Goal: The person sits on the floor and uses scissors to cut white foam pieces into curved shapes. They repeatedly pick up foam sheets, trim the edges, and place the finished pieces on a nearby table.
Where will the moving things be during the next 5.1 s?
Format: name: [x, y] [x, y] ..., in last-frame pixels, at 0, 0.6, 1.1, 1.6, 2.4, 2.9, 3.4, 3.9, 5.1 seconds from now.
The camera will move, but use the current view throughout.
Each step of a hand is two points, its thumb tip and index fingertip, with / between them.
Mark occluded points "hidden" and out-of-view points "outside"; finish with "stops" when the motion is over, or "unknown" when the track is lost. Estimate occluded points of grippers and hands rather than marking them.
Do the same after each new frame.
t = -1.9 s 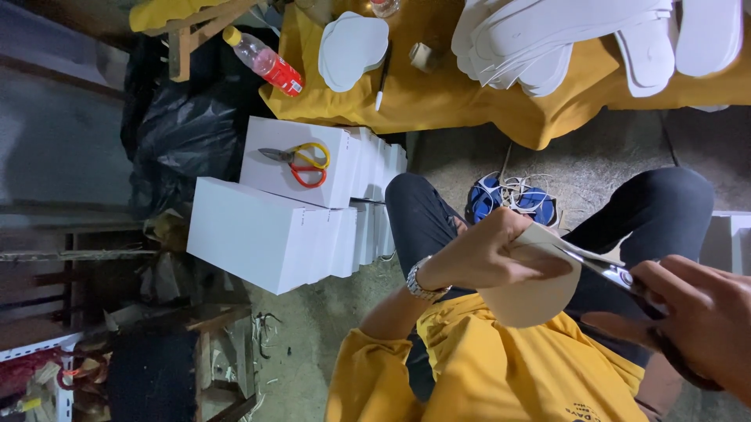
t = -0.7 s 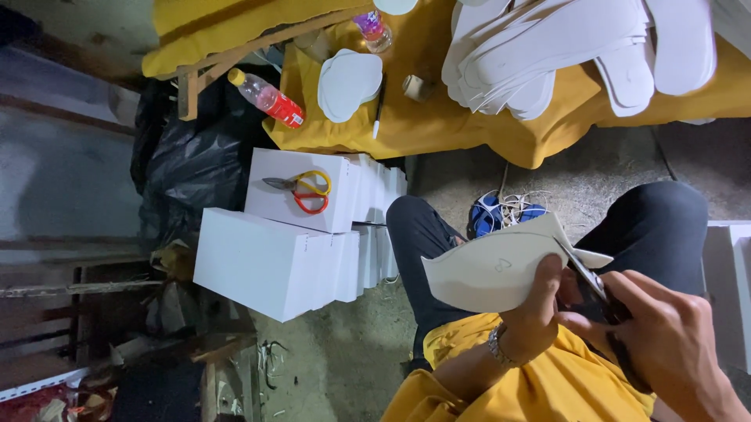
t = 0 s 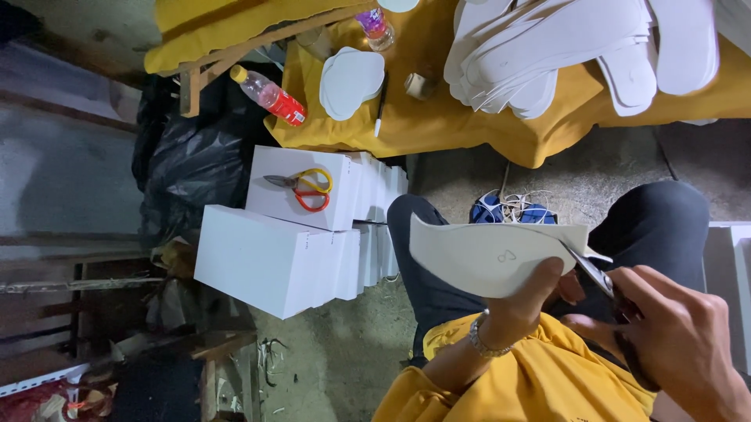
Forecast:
white foam insole: [493, 258] [493, 256] [482, 245] [482, 236] [485, 232] [484, 230] [490, 227] [499, 223] [508, 234]
left hand: [566, 277]/[572, 266] [564, 274]/[570, 288] [564, 280]/[550, 260] [553, 280]/[552, 268] [538, 272]/[487, 229] [542, 271]/[498, 234] [540, 267]/[498, 217] [541, 275]/[506, 224] [537, 257]/[529, 253]
right hand: [568, 315]/[624, 309] [568, 311]/[631, 309] [562, 319]/[625, 305] [567, 312]/[639, 312] [567, 313]/[640, 317] [564, 310]/[635, 313] [572, 312]/[643, 309] [579, 315]/[635, 302] [566, 316]/[635, 308]

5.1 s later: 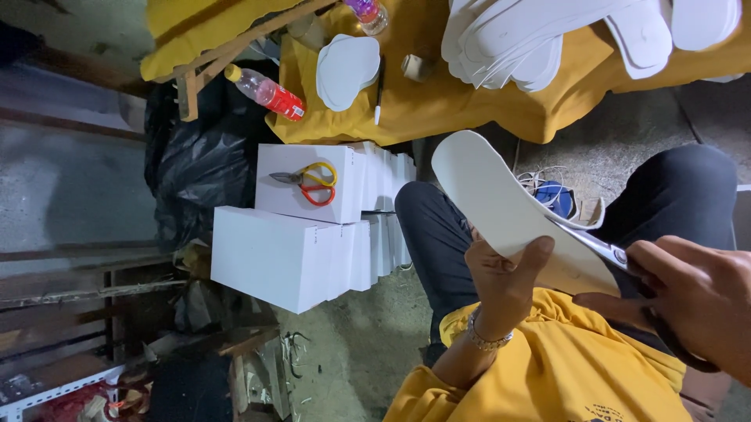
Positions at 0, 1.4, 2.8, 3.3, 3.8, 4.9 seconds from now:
large black-handled scissors: [634, 272] [623, 273] [619, 271] [625, 266] [638, 252] [638, 220]
white foam insole: [516, 218] [527, 220] [542, 220] [546, 220] [538, 210] outside
left hand: [548, 241]/[540, 237] [533, 230]/[532, 227] [557, 239]/[546, 250] [563, 238]/[556, 264] [534, 218]/[520, 200] outside
right hand: [583, 299]/[659, 288] [572, 290]/[650, 290] [566, 286]/[644, 288] [578, 272]/[636, 276] [597, 255]/[608, 262] [620, 213]/[599, 210]

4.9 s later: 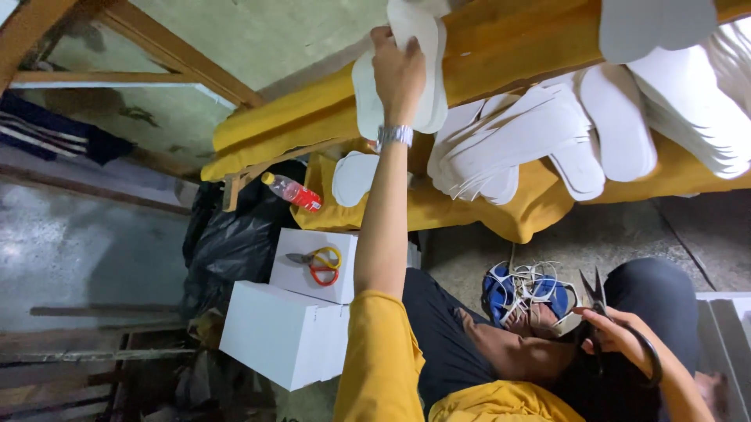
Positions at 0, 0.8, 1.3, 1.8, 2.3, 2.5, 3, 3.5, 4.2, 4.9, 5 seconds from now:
large black-handled scissors: [606, 322] [603, 325] [607, 324] [546, 416] outside outside outside outside [579, 420] [576, 407] [575, 405]
white foam sheet with traced outline: [519, 138] [523, 140] [540, 289] [496, 388] [476, 415] [482, 410] [494, 393] [498, 386] [510, 363] [502, 357] [501, 359]
left hand: [412, 46]/[390, 36] [504, 169]/[485, 136] [547, 330]/[539, 318] [506, 411]/[495, 379] [474, 398]/[468, 367] [483, 397]/[472, 366] [496, 390]/[476, 362] [509, 394]/[498, 370] [518, 364]/[514, 365] [510, 359]/[514, 360] [508, 361]/[513, 360]
right hand: [587, 314]/[571, 309] [582, 313]/[567, 310] [586, 310]/[569, 309] [526, 413]/outside outside outside/[542, 421] outside outside [542, 420]/outside [537, 421]/outside outside

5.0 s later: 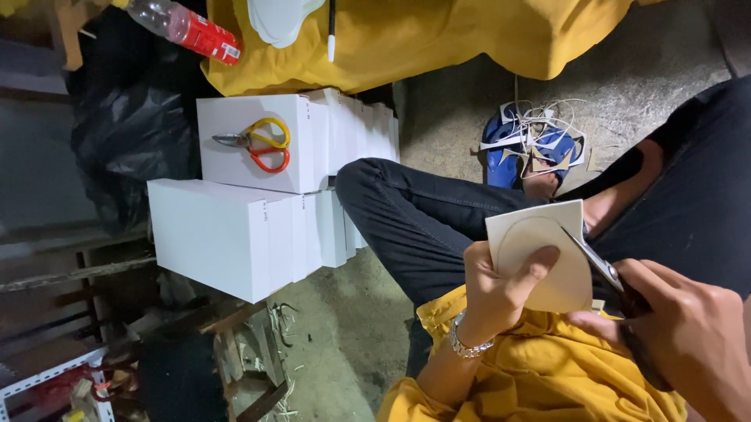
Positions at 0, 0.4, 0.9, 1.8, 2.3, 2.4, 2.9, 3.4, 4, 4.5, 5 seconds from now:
large black-handled scissors: [624, 293] [626, 292] [630, 302] [638, 305] [642, 302] [644, 298] [660, 284] [626, 296] [633, 300] [632, 295] [630, 287]
white foam sheet with traced outline: [542, 257] [539, 261] [542, 265] [530, 283] [518, 287] [514, 287] [523, 282] [500, 246] [487, 251] [478, 243] [470, 237]
left hand: [551, 257]/[551, 251] [552, 263]/[547, 259] [542, 266]/[544, 257] [537, 281]/[545, 265] [531, 285]/[539, 274] [532, 285]/[543, 269] [470, 236]/[517, 251] [563, 243]/[569, 253] [554, 273]/[555, 252] [543, 265]/[547, 261] [544, 265]/[548, 248]
right hand: [567, 317]/[644, 317] [572, 314]/[653, 318] [575, 317]/[652, 317] [579, 327]/[660, 324] [583, 327]/[665, 319] [585, 326]/[664, 317] [593, 303]/[688, 307] [570, 304]/[640, 309] [571, 322]/[660, 315] [569, 326]/[658, 315] [567, 319]/[649, 301]

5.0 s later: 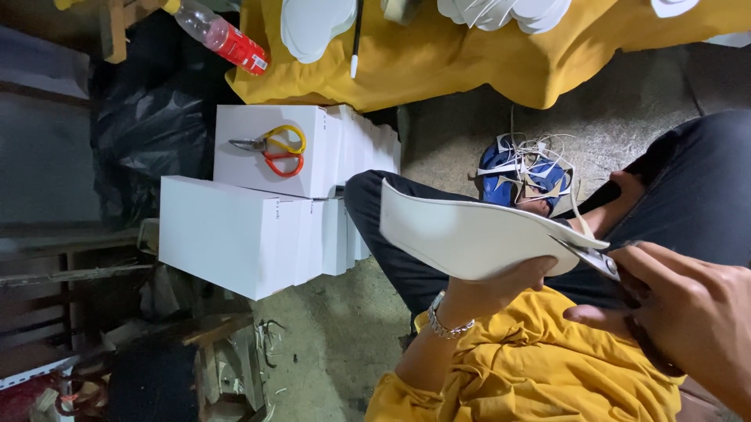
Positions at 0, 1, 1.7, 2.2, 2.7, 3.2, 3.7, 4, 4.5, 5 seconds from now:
large black-handled scissors: [623, 282] [622, 276] [614, 272] [616, 270] [615, 270] [615, 276] [608, 274] [604, 274] stops
white foam sheet with traced outline: [478, 236] [482, 233] [473, 225] [478, 222] [486, 222] [499, 223] [493, 223] [494, 226] [506, 230] [505, 235]
left hand: [545, 264]/[550, 243] [554, 270]/[547, 211] [528, 239]/[518, 209] [533, 250]/[519, 208] [538, 261]/[521, 212] [512, 262]/[510, 236] [510, 230]/[506, 222] [513, 233]/[505, 222] [525, 240]/[514, 244] [527, 246]/[522, 237]
right hand: [567, 312]/[640, 296] [565, 302]/[646, 292] [560, 296]/[640, 291] [561, 296]/[640, 288] [560, 309]/[632, 287] [563, 302]/[640, 296] [557, 303]/[619, 280] [551, 301]/[620, 282] [550, 302]/[610, 275] [545, 300]/[624, 290]

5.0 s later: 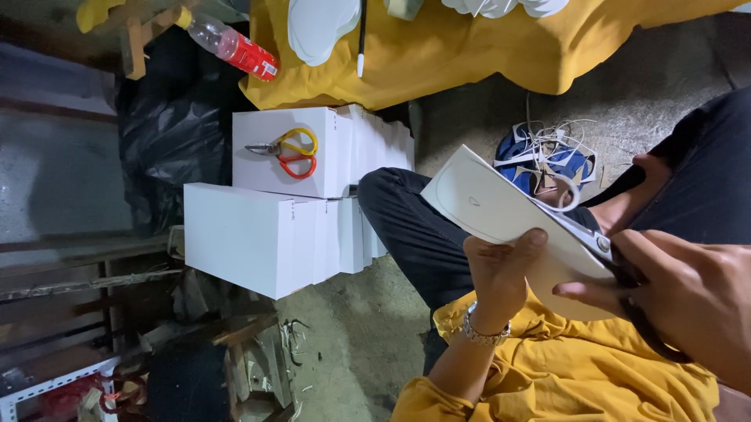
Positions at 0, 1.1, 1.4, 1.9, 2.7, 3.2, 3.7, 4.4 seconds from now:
large black-handled scissors: [617, 263] [622, 255] [621, 256] [620, 252] [619, 251] [627, 255] [629, 260] [634, 262]
white foam sheet with traced outline: [516, 225] [529, 209] [530, 210] [535, 215] [532, 226] [528, 235] [524, 245] [526, 261]
left hand: [539, 235]/[534, 226] [528, 211]/[522, 214] [527, 213]/[524, 203] [535, 218]/[533, 219] [539, 218]/[522, 253] [547, 230]/[548, 217] [541, 238]/[542, 223] [543, 259]/[539, 252]
right hand: [560, 291]/[645, 277] [565, 277]/[630, 256] [565, 282]/[638, 262] [562, 279]/[634, 259] [566, 280]/[642, 271] [570, 282]/[659, 277] [575, 293]/[661, 283] [581, 301]/[647, 273]

